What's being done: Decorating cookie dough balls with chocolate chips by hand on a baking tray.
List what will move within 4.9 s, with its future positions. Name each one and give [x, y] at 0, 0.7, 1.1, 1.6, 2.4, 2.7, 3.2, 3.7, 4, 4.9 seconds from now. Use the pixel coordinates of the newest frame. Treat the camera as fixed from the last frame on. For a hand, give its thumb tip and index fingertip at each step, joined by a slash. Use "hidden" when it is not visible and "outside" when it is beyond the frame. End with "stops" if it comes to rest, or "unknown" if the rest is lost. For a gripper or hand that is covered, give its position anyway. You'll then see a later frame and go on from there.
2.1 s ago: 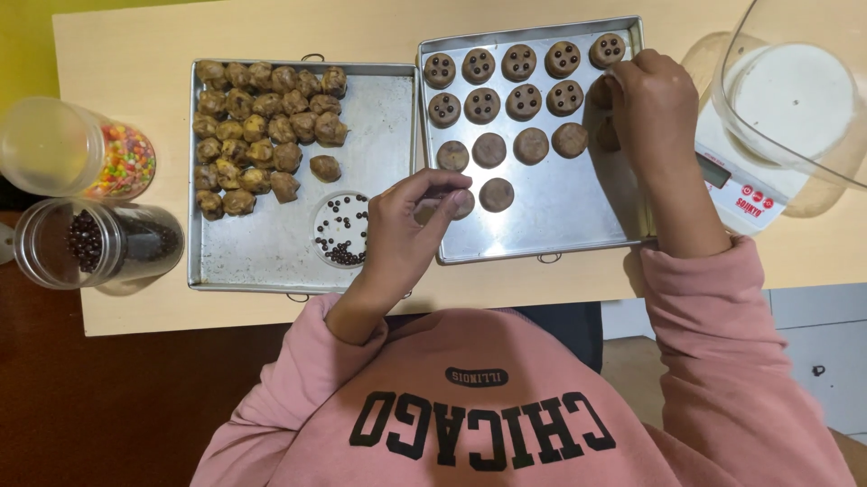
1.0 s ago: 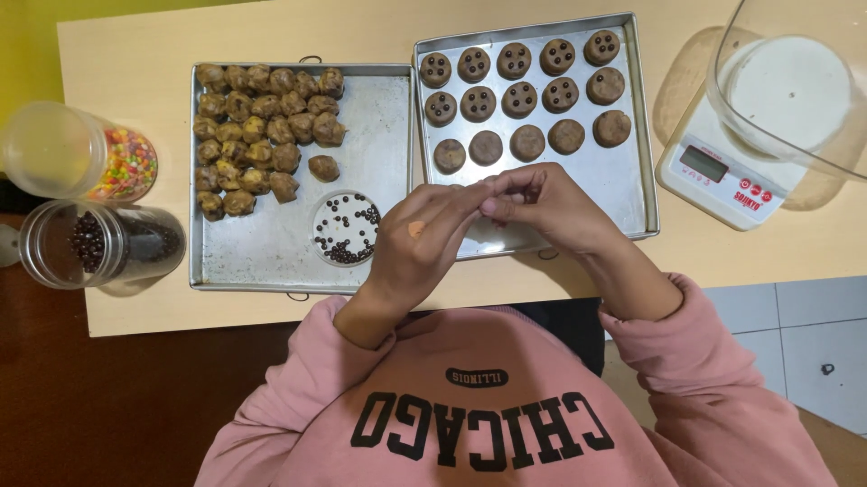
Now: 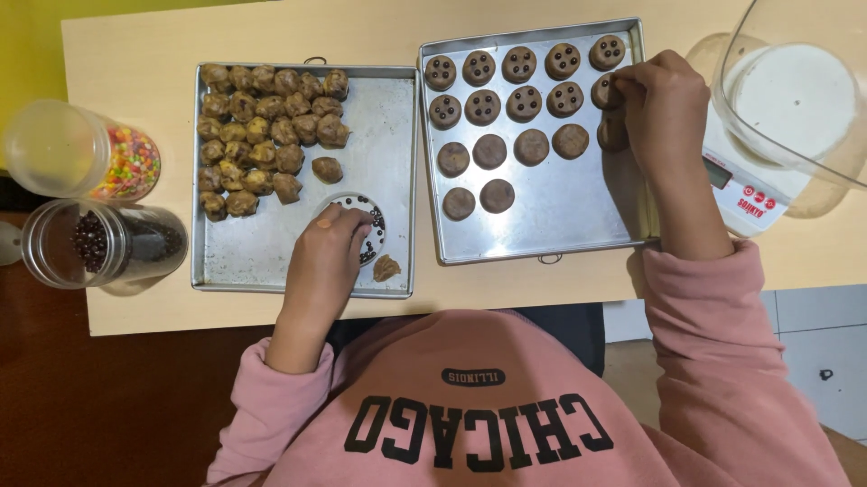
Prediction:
dark round chocolate chip: hidden hidden hidden [437, 209] [610, 84] [608, 93] stops
dark round chocolate chip: hidden hidden hidden hidden hidden hidden hidden hidden [486, 216] [617, 92]
left hand: [362, 230]/[368, 222] [365, 246]/[365, 223] [342, 236]/[358, 231] [428, 218]/[437, 216] [450, 201]/[456, 204] [449, 204]/[457, 208] [447, 204]/[454, 212] [475, 214]/[486, 210] [483, 225]/[495, 223] [357, 251]/[357, 226]
right hand: [629, 81]/[620, 75] [628, 79]/[620, 73] [598, 90]/[588, 83] [443, 221]/[426, 206] [617, 86]/[617, 83] [619, 86]/[623, 87] [622, 92]/[614, 96] [518, 174]/[503, 168] [489, 225]/[480, 224] [636, 93]/[628, 92]

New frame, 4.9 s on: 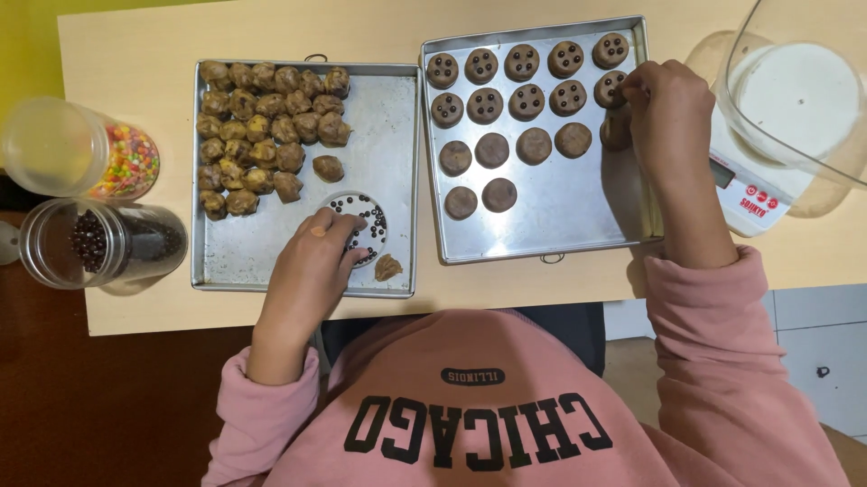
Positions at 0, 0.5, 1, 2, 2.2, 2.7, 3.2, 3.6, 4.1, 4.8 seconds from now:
dark round chocolate chip: hidden hidden hidden hidden hidden hidden [381, 211] [400, 215] [404, 219] [463, 141]
left hand: [358, 250]/[358, 225] [357, 240]/[362, 235] [380, 228]/[383, 223] [367, 229]/[366, 206] [371, 226]/[371, 208] [371, 224]/[370, 214] [371, 213]/[376, 209] [381, 216]/[395, 216] [388, 224]/[405, 225] [363, 204]/[369, 207]
right hand: [639, 91]/[631, 91] [645, 94]/[634, 87] [497, 177]/[485, 158] [457, 144]/[456, 138] [452, 148]/[456, 151] [457, 165]/[451, 157] [402, 212]/[391, 204] [406, 217]/[394, 221] [410, 219]/[399, 224] [467, 141]/[467, 135]

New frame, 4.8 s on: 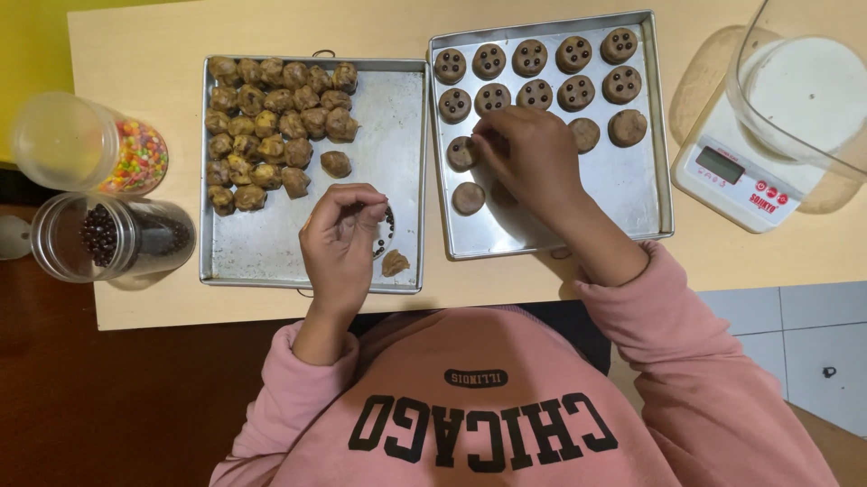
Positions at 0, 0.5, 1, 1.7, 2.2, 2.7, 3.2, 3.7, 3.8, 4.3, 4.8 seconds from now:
dark round chocolate chip: hidden hidden [421, 203] [441, 182] [458, 156] stops
dark round chocolate chip: hidden hidden hidden hidden hidden hidden [434, 213] [470, 155] stops
left hand: [376, 199]/[382, 202] [387, 201]/[392, 198] [417, 211]/[420, 204] [422, 215]/[423, 200] [410, 213]/[416, 202] [408, 214]/[413, 203] [423, 217]/[429, 207] [365, 230]/[370, 213] [361, 237]/[365, 218] [364, 242]/[367, 231] [363, 239]/[366, 233]
right hand: [479, 138]/[478, 131] [475, 147]/[472, 144] [428, 204]/[418, 194] [442, 184]/[441, 176] [467, 153]/[466, 149] [471, 160]/[465, 159] [434, 222]/[429, 213] [484, 151]/[479, 151] [485, 154]/[479, 155] [483, 152]/[480, 152] [477, 148]/[475, 145]

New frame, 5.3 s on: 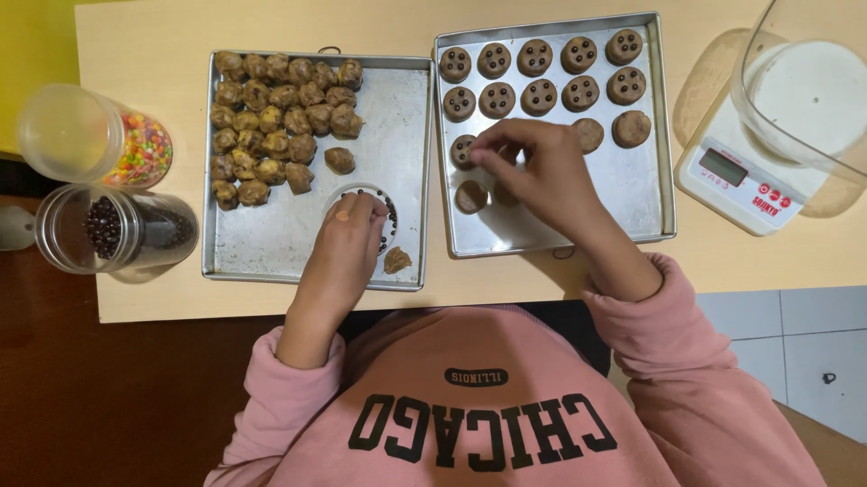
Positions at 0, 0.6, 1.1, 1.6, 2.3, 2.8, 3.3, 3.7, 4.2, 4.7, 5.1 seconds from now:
dark round chocolate chip: hidden [425, 193] [449, 179] [503, 135] stops
dark round chocolate chip: hidden hidden hidden hidden hidden [449, 206] [498, 138] [509, 133] stops
left hand: [379, 220]/[383, 214] [415, 194]/[420, 189] [423, 194]/[422, 189] [428, 203]/[431, 199] [429, 204]/[434, 199] [441, 212]/[443, 207] [400, 214]/[409, 204] [356, 234]/[352, 199] [362, 223]/[370, 213] [367, 215]/[371, 209] [418, 218]/[430, 219]
right hand: [474, 157]/[472, 148] [429, 196]/[422, 183] [452, 177]/[449, 172] [515, 132]/[510, 134] [511, 144]/[508, 144] [454, 211]/[446, 198] [501, 143]/[497, 140] [522, 129]/[518, 131] [517, 133]/[518, 131] [525, 140]/[512, 139] [449, 213]/[434, 204]

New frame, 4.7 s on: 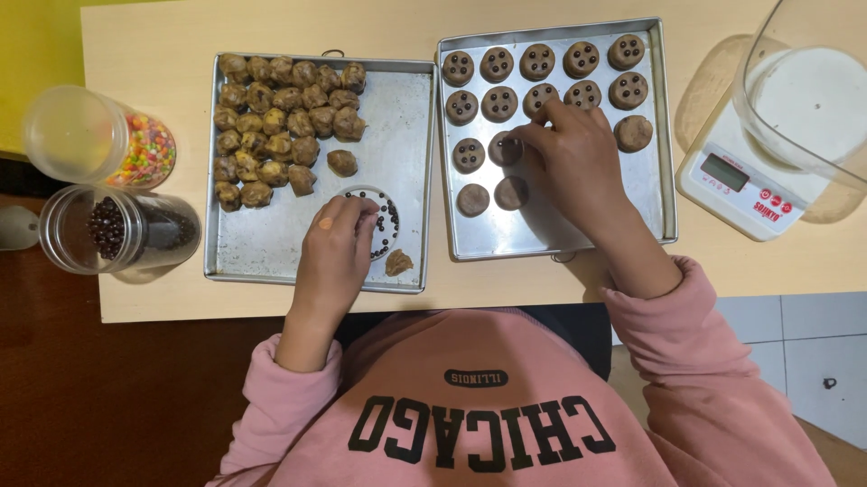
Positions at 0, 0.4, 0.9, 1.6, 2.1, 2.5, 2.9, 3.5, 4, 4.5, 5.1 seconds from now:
dark round chocolate chip: hidden [436, 215] [452, 218] [502, 152] stops
dark round chocolate chip: hidden hidden hidden hidden hidden hidden [424, 226] [449, 237] [516, 147] [512, 152] [511, 151]
left hand: [369, 216]/[373, 210] [420, 220]/[432, 221] [434, 230]/[441, 226] [372, 251]/[372, 232] [369, 235]/[371, 230] [366, 232]/[367, 231] [410, 227]/[414, 227] [436, 235]/[435, 234] [383, 238]/[385, 220] [379, 229]/[381, 219] [380, 224]/[381, 216]
right hand: [528, 144]/[515, 143] [451, 215]/[436, 206] [461, 219]/[455, 211] [514, 145]/[513, 144] [519, 153]/[515, 152] [513, 149]/[508, 149] [450, 220]/[434, 215] [454, 235]/[447, 226] [527, 148]/[524, 142] [524, 152]/[524, 150] [519, 152]/[518, 149]

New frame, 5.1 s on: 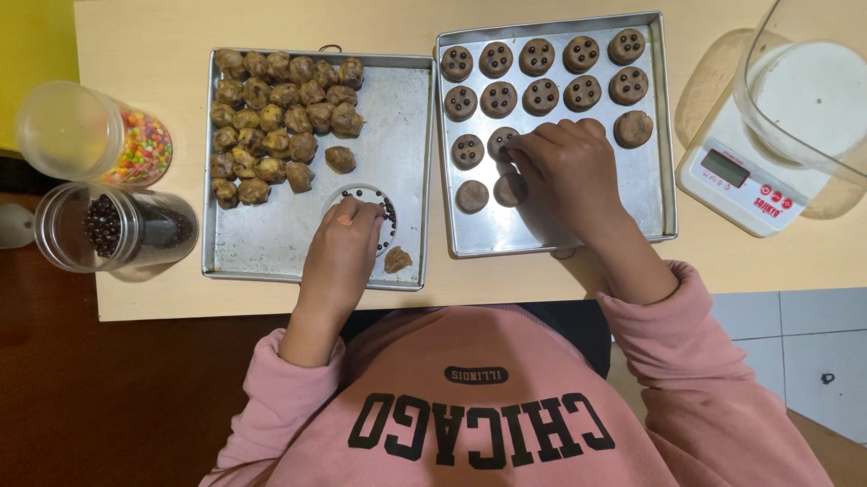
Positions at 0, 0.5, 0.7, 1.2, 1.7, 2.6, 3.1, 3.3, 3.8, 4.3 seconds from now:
dark round chocolate chip: hidden hidden hidden hidden hidden [426, 220] [481, 186] [540, 130] stops
left hand: [377, 222]/[378, 213] [367, 220]/[374, 212] [368, 220]/[374, 210] [371, 223]/[378, 214] [375, 219]/[376, 217] [420, 222]/[419, 221] [438, 212]/[447, 211] [424, 212]/[435, 211] [412, 214]/[430, 209] [409, 215]/[432, 212]
right hand: [517, 149]/[516, 145] [528, 136]/[524, 133] [531, 137]/[527, 134] [522, 155]/[515, 149] [516, 151]/[508, 150] [443, 222]/[427, 214] [481, 190]/[478, 177] [545, 134]/[545, 126] [555, 133]/[552, 134] [554, 137]/[549, 138]

